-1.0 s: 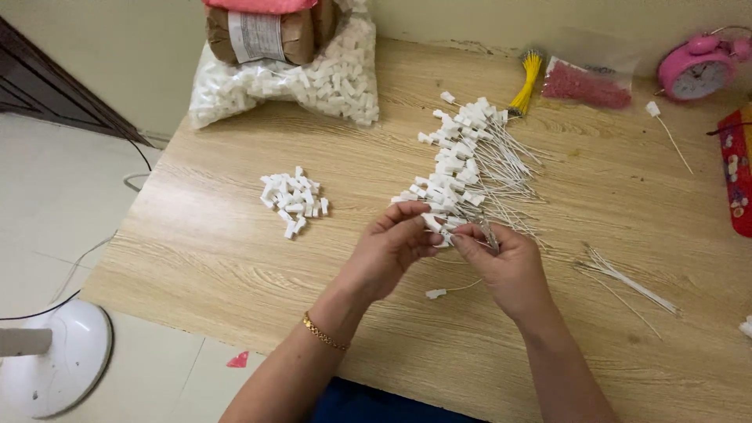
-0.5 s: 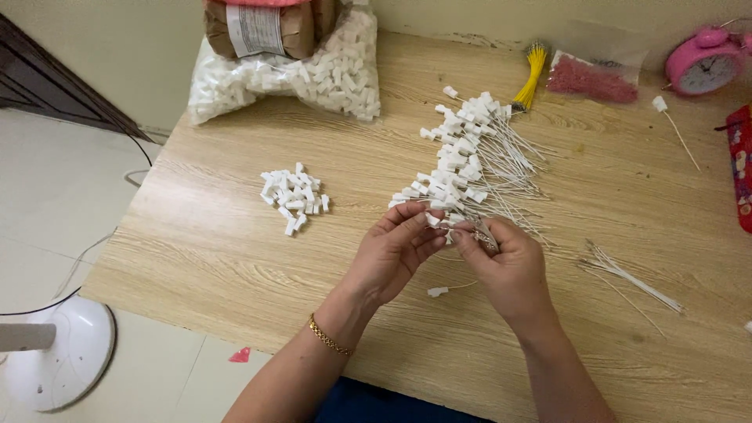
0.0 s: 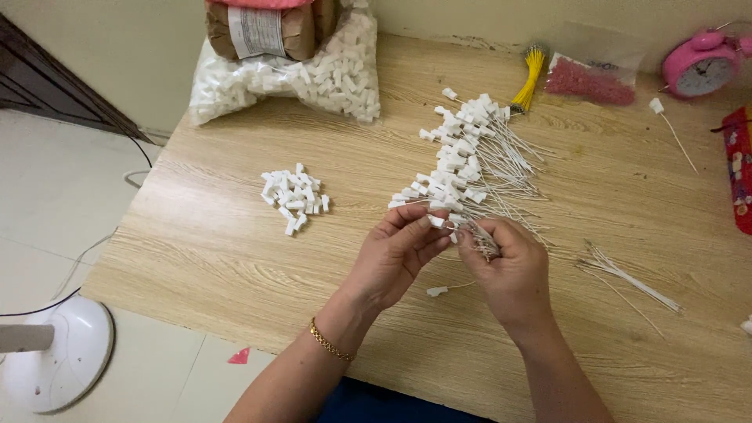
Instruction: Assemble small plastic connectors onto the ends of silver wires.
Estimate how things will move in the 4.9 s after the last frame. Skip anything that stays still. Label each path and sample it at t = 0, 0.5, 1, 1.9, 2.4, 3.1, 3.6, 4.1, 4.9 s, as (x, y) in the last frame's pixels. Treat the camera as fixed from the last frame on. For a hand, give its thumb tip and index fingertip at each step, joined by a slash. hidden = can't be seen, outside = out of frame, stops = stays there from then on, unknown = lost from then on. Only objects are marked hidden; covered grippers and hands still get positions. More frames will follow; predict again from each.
bundle of silver wires: (484, 240) (464, 241) (501, 215) (478, 226) (477, 223) (478, 228) (484, 231) (477, 233) (548, 199)
white plastic connector: (436, 221) (439, 228) (408, 246) hidden hidden hidden hidden hidden hidden
left hand: (424, 220)/(421, 210) (432, 224)/(426, 217) (333, 207)/(320, 195) (431, 221)/(434, 210) (434, 219)/(439, 220) (440, 226)/(446, 222) (423, 215)/(434, 211) (429, 219)/(435, 217) (358, 199)/(349, 190)
right hand: (459, 236)/(465, 237) (454, 243)/(452, 244) (486, 216)/(475, 223) (467, 230)/(459, 229) (470, 234)/(467, 234) (458, 237)/(458, 229) (466, 236)/(463, 237) (462, 236)/(458, 239) (529, 210)/(520, 194)

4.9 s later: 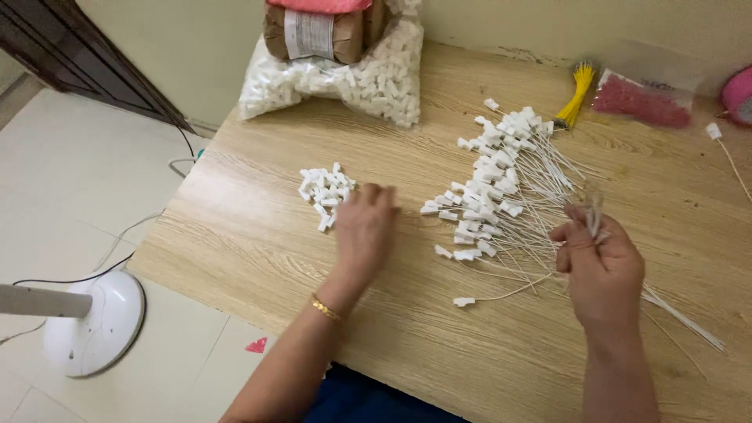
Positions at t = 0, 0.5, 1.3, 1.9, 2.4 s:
bundle of silver wires: (593, 217) (517, 234) (507, 246) (508, 246) (526, 228)
white plastic connector: hidden (438, 204) (476, 228) (485, 238) (472, 251)
left hand: (396, 201)/(388, 191) (436, 210)/(434, 194) (465, 221)/(466, 211) (473, 232)/(471, 225) (369, 192)/(356, 174)
right hand: (573, 226)/(564, 210) (499, 242)/(493, 238) (492, 249)/(490, 249) (494, 251)/(492, 255) (515, 234)/(506, 237)

